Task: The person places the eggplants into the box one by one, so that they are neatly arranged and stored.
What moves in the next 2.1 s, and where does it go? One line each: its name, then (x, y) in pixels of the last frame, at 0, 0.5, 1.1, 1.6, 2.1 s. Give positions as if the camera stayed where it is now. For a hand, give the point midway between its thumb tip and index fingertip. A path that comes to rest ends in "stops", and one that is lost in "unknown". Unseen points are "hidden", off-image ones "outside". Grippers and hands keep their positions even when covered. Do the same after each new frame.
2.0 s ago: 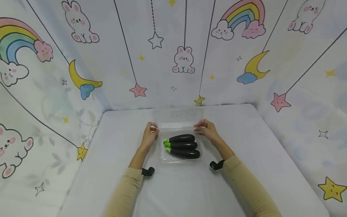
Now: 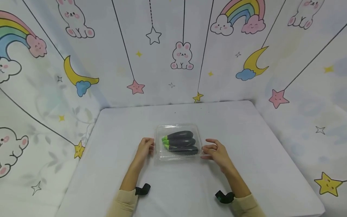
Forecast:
left hand: (154, 140) (155, 155) (157, 158) stops
right hand: (206, 145) (205, 149) (204, 156) stops

